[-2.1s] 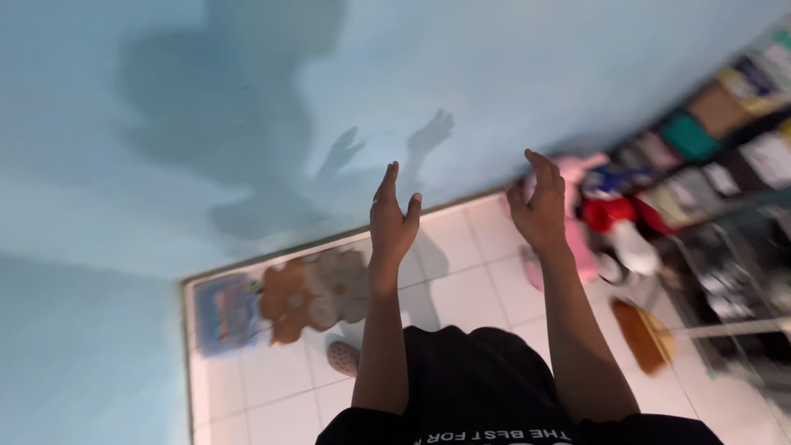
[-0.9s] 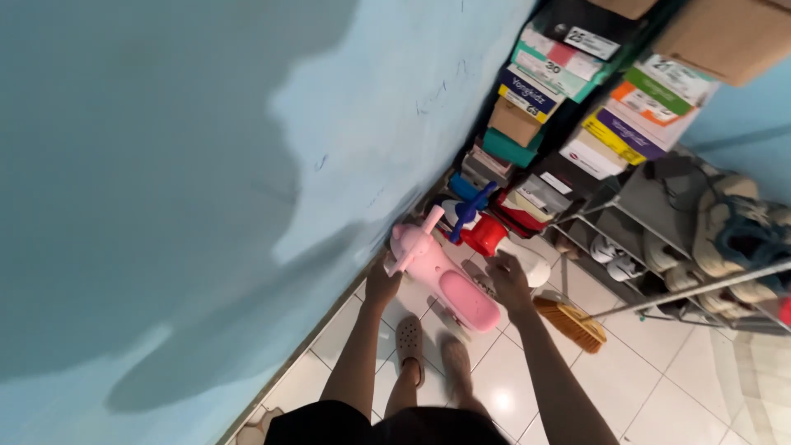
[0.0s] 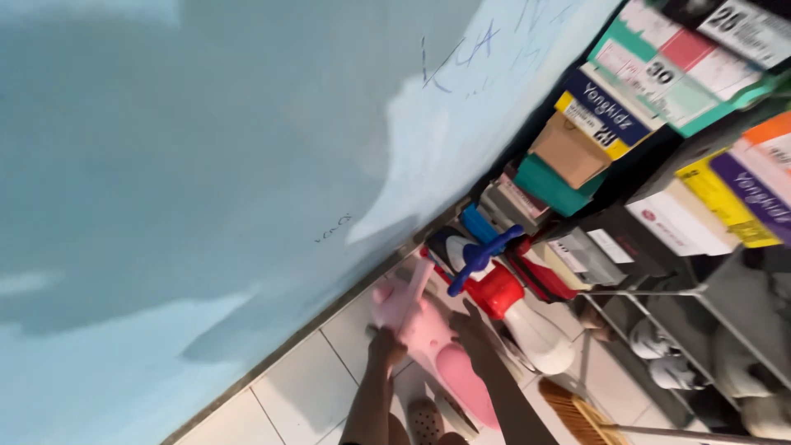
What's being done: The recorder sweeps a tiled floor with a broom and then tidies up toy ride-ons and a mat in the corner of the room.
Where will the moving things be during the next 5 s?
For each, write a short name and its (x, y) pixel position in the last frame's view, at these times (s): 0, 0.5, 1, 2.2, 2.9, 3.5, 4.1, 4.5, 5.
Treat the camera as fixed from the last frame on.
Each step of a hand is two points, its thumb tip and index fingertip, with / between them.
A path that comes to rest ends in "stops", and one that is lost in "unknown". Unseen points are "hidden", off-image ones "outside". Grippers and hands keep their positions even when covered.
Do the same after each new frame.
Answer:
pink ride-on toy: (433, 342) (391, 443) outside outside outside outside hidden hidden hidden
left hand: (408, 344)/(393, 330) outside outside outside outside outside unknown
right hand: (453, 318)/(464, 299) (443, 429)/(416, 388) outside outside outside outside outside unknown

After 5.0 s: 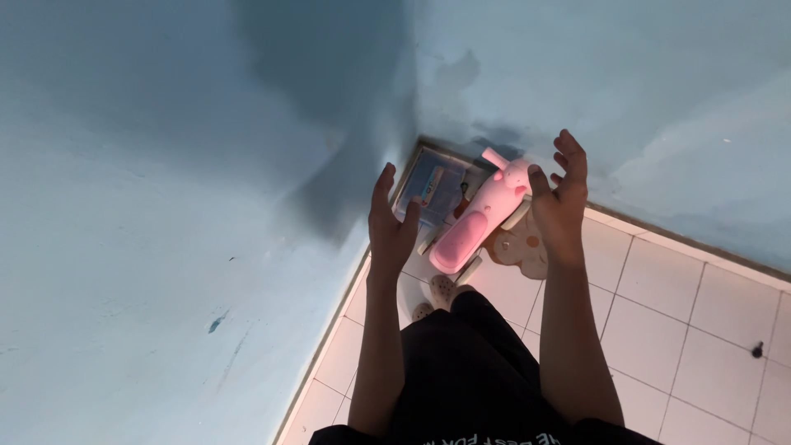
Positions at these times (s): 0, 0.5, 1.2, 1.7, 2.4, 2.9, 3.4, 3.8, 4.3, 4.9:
left hand: (413, 198)/(386, 165) (443, 190)/(421, 152) (754, 280)/(760, 225) outside outside outside outside outside outside outside
right hand: (535, 170)/(567, 131) (569, 168)/(612, 131) outside outside outside outside outside outside outside outside

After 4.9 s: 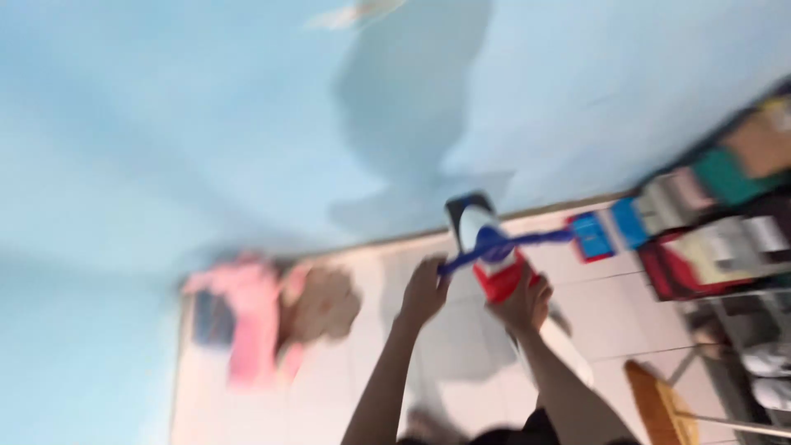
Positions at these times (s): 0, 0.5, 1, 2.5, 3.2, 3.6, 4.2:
red, white and blue ride-on toy: (504, 278) (321, 362) (289, 336) (313, 325) stops
left hand: (448, 274)/(444, 257) (229, 393)/(193, 377) (196, 375)/(178, 360) (228, 320)/(220, 299) (331, 395)/(328, 349) outside outside
right hand: (492, 302)/(529, 259) (297, 383)/(336, 330) (264, 350)/(299, 315) (312, 310)/(337, 298) outside outside outside

